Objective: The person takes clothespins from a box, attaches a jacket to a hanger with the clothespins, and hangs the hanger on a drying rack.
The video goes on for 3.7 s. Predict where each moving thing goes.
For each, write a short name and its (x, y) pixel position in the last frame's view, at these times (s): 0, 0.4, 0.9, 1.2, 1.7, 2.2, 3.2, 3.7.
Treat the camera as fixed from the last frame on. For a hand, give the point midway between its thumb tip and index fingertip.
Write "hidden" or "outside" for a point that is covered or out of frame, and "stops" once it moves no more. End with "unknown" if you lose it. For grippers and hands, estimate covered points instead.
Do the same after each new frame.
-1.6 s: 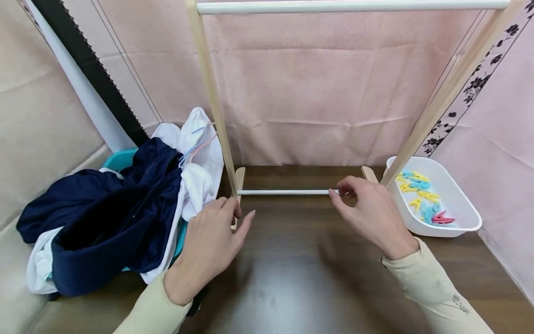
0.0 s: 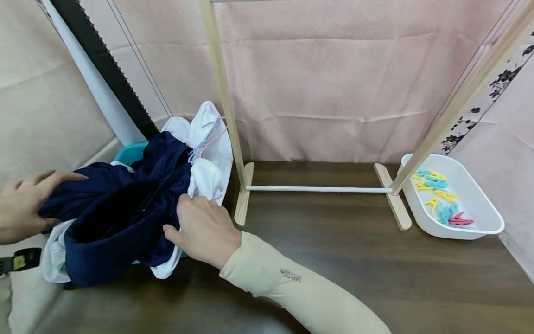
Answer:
navy blue hooded jacket: (125, 206) (129, 205) (126, 207) (114, 199) (143, 183) (148, 178) (139, 153) hidden
light blue hanger: (191, 153) (193, 154) (168, 137) (160, 117) (160, 93) (156, 91) (135, 35) hidden
left hand: (69, 195) (93, 185) (84, 178) (48, 159) (125, 195) (169, 215) (78, 164) unknown
right hand: (174, 223) (168, 219) (168, 199) (160, 187) (172, 164) (182, 163) (210, 141) unknown

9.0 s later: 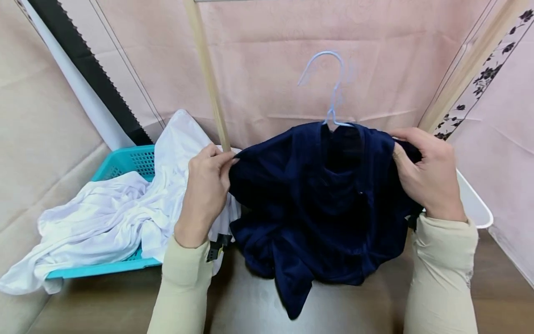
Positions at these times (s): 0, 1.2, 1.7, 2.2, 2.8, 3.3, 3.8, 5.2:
navy blue hooded jacket: (317, 206) (311, 197) (314, 197) (314, 196) (316, 198) stops
light blue hanger: (333, 107) (309, 98) (315, 97) (315, 97) (318, 100) (318, 101) (326, 106) (325, 104)
yellow clothespin: hidden (422, 200) hidden hidden (442, 147) (452, 127) (411, 141) (407, 136)
left hand: (237, 157) (210, 146) (214, 146) (213, 145) (216, 144) (217, 144) (221, 145) (223, 145)
right hand: (386, 139) (420, 187) unknown

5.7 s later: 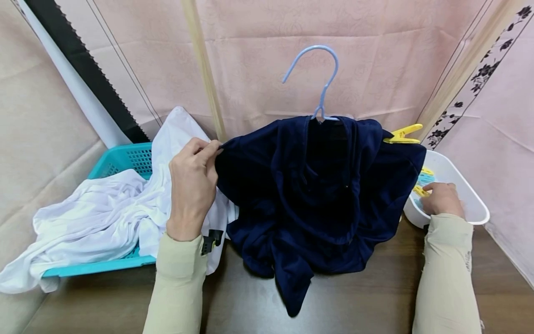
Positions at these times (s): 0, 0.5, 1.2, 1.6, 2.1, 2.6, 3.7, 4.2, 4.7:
navy blue hooded jacket: (315, 198) (316, 198) (315, 198) (316, 198) (316, 198) (314, 198) (328, 198) (296, 210) (309, 202)
light blue hanger: (322, 102) (324, 103) (325, 104) (325, 103) (326, 104) (326, 104) (344, 112) (330, 110) (325, 112)
yellow clothespin: (403, 135) (404, 136) (404, 136) (404, 136) (404, 137) (398, 138) (415, 144) (406, 143) (401, 146)
yellow clothespin: (421, 191) (425, 184) (432, 172) (438, 154) (442, 133) (413, 128) (247, 137) (237, 141) (232, 140)

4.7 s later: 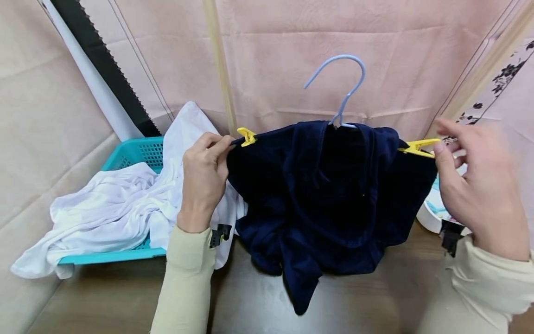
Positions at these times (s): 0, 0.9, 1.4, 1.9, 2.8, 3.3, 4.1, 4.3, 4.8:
navy blue hooded jacket: (321, 201) (316, 212) (356, 216) (345, 212) (305, 239) (306, 200) (283, 171) (277, 171) (278, 155)
light blue hanger: (341, 110) (320, 132) (328, 106) (349, 83) (294, 95) (312, 59) (277, 47) stops
yellow clothespin: (420, 148) (405, 193) (427, 169) (397, 153) (303, 161) (290, 139) (243, 117) (233, 113) (241, 115)
yellow clothespin: (246, 136) (236, 136) (251, 124) (316, 87) (299, 95) (331, 62) (308, 48) (312, 49) (312, 48)
left hand: (231, 140) (224, 139) (238, 137) (302, 187) (296, 217) (280, 187) (237, 155) (227, 153) (238, 156)
right hand: (430, 132) (397, 203) (419, 185) (385, 180) (287, 189) (288, 177) (296, 188) (313, 196) (268, 207)

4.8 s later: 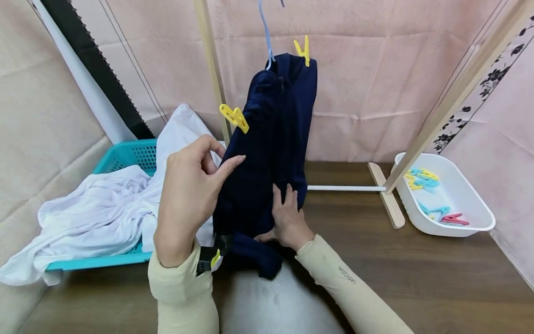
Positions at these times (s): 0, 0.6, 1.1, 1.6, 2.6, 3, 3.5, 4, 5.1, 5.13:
navy blue hooded jacket: (271, 158) (276, 135) (283, 130) (281, 129) (275, 124) stops
yellow clothespin: (304, 51) (304, 36) stops
white jacket: (149, 202) (149, 202) (149, 202) (149, 202) (149, 202) (157, 188) (160, 190) (150, 190) (106, 191) (146, 186)
pink hanger: hidden hidden hidden hidden hidden hidden hidden (188, 130) (167, 79) (168, 79)
left hand: (231, 158) (231, 157) (233, 159) (217, 164) (201, 198) (196, 198) (181, 200) (174, 205) (127, 205) (127, 206)
right hand: (262, 209) (311, 147) (289, 170) (298, 171) (219, 230) (219, 214) (208, 203) (183, 192) (214, 166) (214, 166)

